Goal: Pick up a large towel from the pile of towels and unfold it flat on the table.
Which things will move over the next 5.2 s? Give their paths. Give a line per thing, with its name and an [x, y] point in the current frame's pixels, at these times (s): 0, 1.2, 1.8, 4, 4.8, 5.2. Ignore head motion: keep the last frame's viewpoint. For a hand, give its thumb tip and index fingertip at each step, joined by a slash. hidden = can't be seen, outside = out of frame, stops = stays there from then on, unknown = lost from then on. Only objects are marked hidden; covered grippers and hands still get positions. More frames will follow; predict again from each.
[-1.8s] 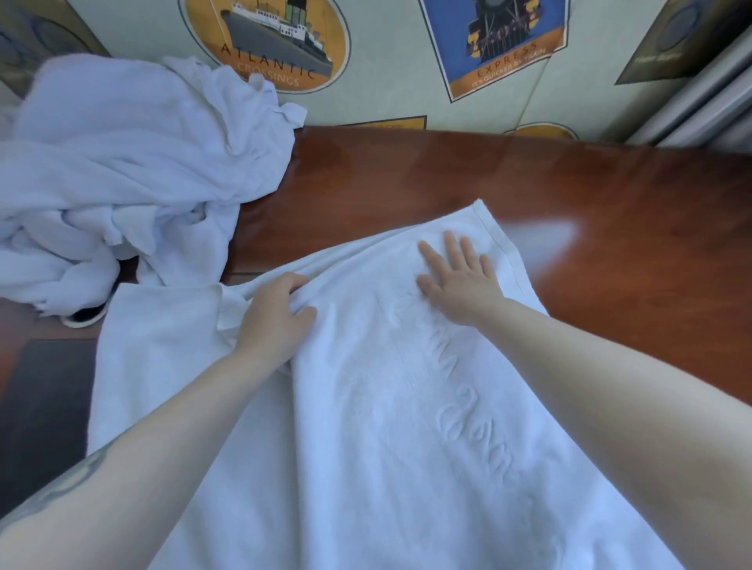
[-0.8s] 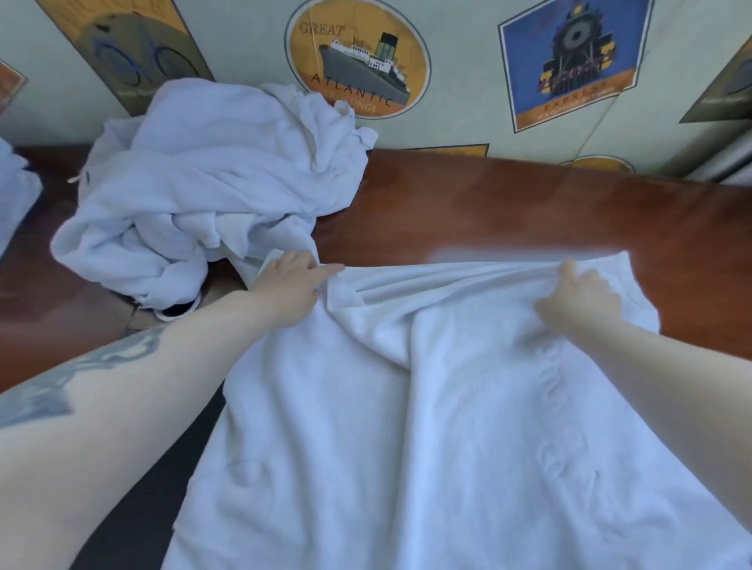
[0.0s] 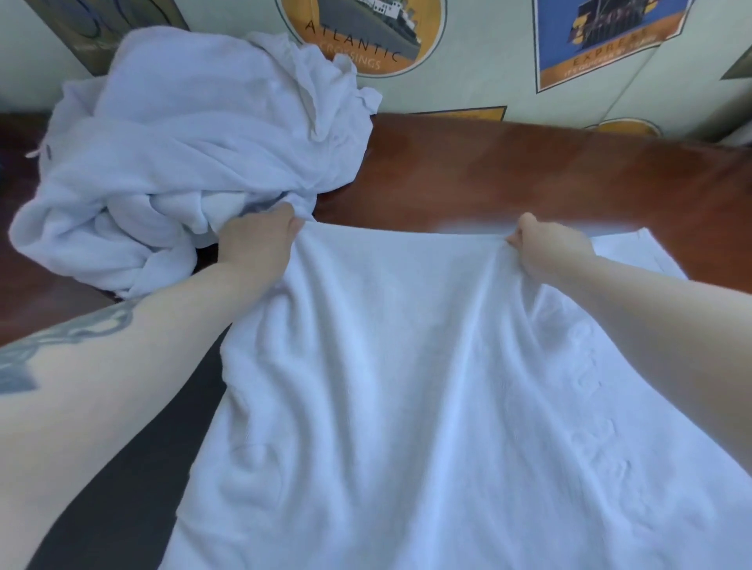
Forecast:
large white embossed towel: [452, 411] outside outside outside outside outside
left hand: [294, 211]/[278, 216] outside/[224, 505] outside/[200, 516] outside outside outside
right hand: [520, 229]/[531, 233] outside/[400, 547] outside outside outside outside

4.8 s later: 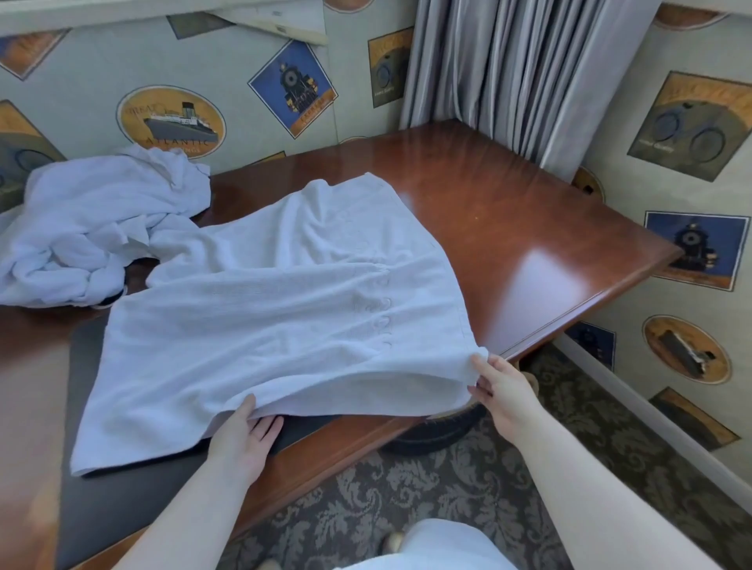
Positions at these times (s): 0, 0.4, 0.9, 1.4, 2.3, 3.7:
large white embossed towel: [300, 317] [301, 317] [295, 314] [285, 320] [260, 256] [252, 320]
left hand: [259, 398]/[260, 397] [255, 403]/[260, 399] [197, 406]/[207, 406] [145, 407]/[151, 409] [169, 328]/[171, 351] [77, 494]/[90, 484]
right hand: [474, 355]/[466, 359] [461, 380]/[460, 387] [460, 355]/[450, 354] [435, 371]/[443, 375] [325, 242]/[325, 245] [406, 315]/[421, 320]

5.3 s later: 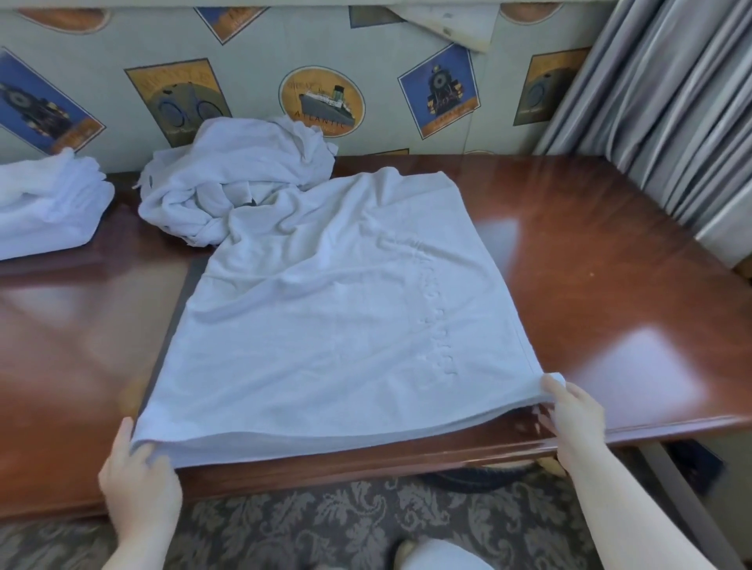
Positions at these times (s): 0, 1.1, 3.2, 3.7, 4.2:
left hand: [144, 460]/[149, 437] [118, 438]/[107, 419] [206, 463]/[224, 467] [180, 459]/[210, 457] [226, 464]/[237, 468]
right hand: [547, 374]/[550, 377] [538, 394]/[548, 402] [504, 416]/[536, 441] [518, 402]/[515, 413] [509, 422]/[525, 429]

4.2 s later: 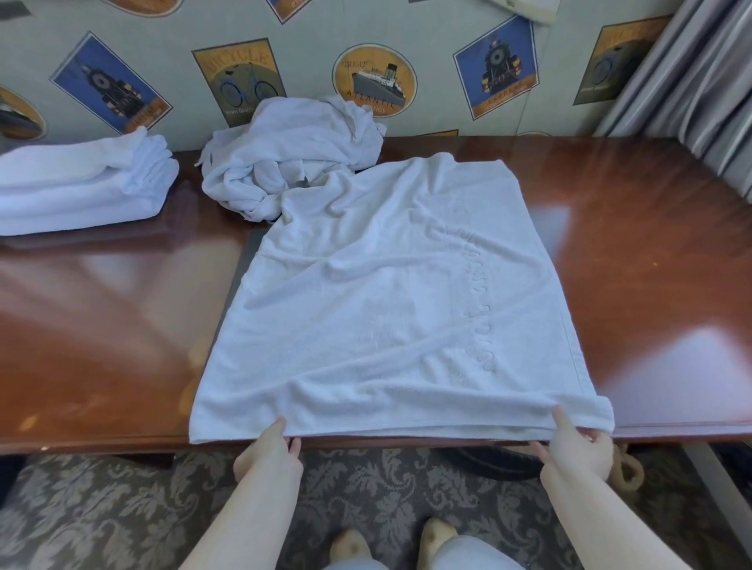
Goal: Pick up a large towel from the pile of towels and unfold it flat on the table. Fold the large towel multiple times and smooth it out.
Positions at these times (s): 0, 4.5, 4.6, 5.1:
large white embossed towel: [402, 308] [414, 249] [399, 238] [377, 233]
left hand: [280, 421]/[287, 426] [348, 171]/[343, 206] [338, 170]/[350, 194] [307, 218]/[297, 208]
right hand: [558, 405]/[574, 414] [443, 182]/[449, 188] [408, 190]/[432, 181] [312, 218]/[302, 200]

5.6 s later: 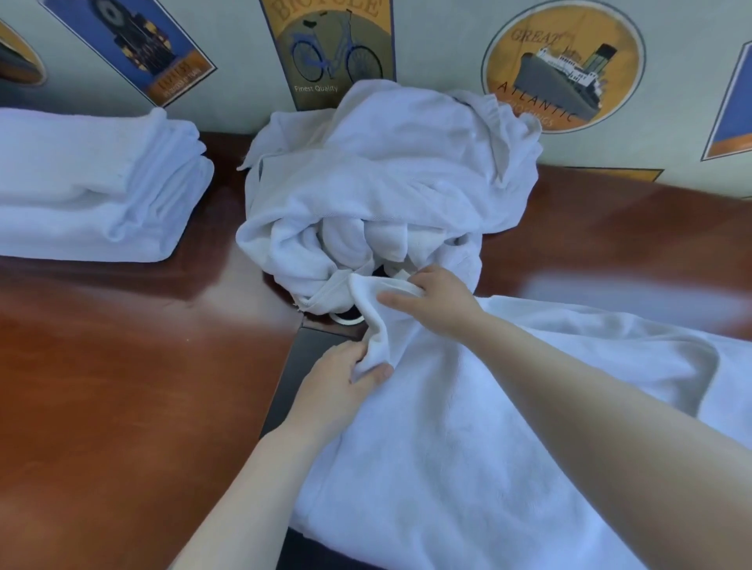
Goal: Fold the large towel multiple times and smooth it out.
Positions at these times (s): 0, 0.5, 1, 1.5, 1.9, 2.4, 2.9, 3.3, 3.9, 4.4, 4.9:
large white embossed towel: [517, 441] [523, 442] [525, 439] [538, 464] [631, 550] outside outside hidden hidden hidden hidden
left hand: [387, 362]/[379, 370] [356, 347]/[336, 387] [359, 332]/[358, 340] [368, 386]/[338, 410] [367, 535]/[355, 486] outside outside unknown
right hand: [380, 294]/[415, 310] [429, 289]/[423, 290] [396, 285]/[401, 278] [406, 319]/[403, 316] [497, 323]/[511, 327] outside unknown

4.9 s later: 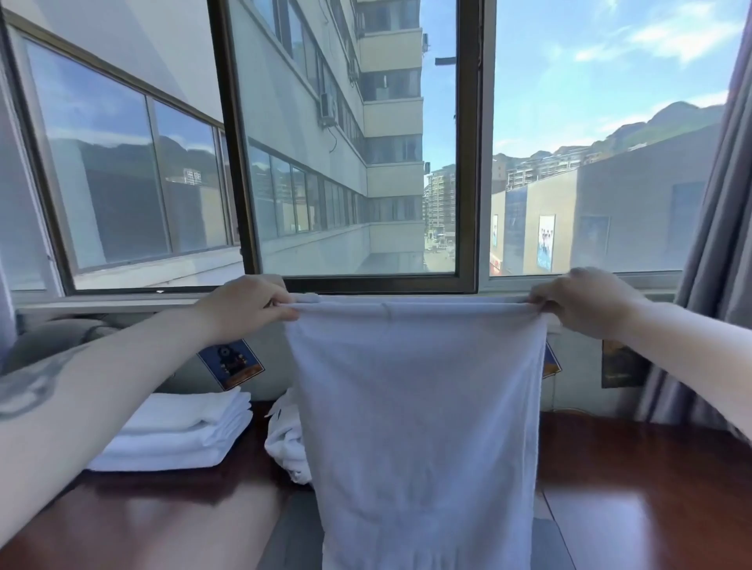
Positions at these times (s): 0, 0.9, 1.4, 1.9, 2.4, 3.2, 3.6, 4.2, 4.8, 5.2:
large white embossed towel: [423, 464] [396, 396] [385, 407] [431, 449] [558, 480] [493, 517] outside outside outside outside
left hand: [299, 312]/[286, 326] [248, 229]/[248, 236] [242, 267]/[240, 252] [302, 312]/[304, 304] [461, 373]/[455, 371] [405, 557]/[420, 537] outside outside outside outside/[288, 559]
right hand: [546, 299]/[531, 305] [542, 188]/[524, 198] [532, 206]/[514, 214] [565, 254]/[540, 257] [687, 300]/[674, 291] [482, 354]/[470, 343] [360, 436]/[348, 426] [236, 483]/[233, 469] outside outside

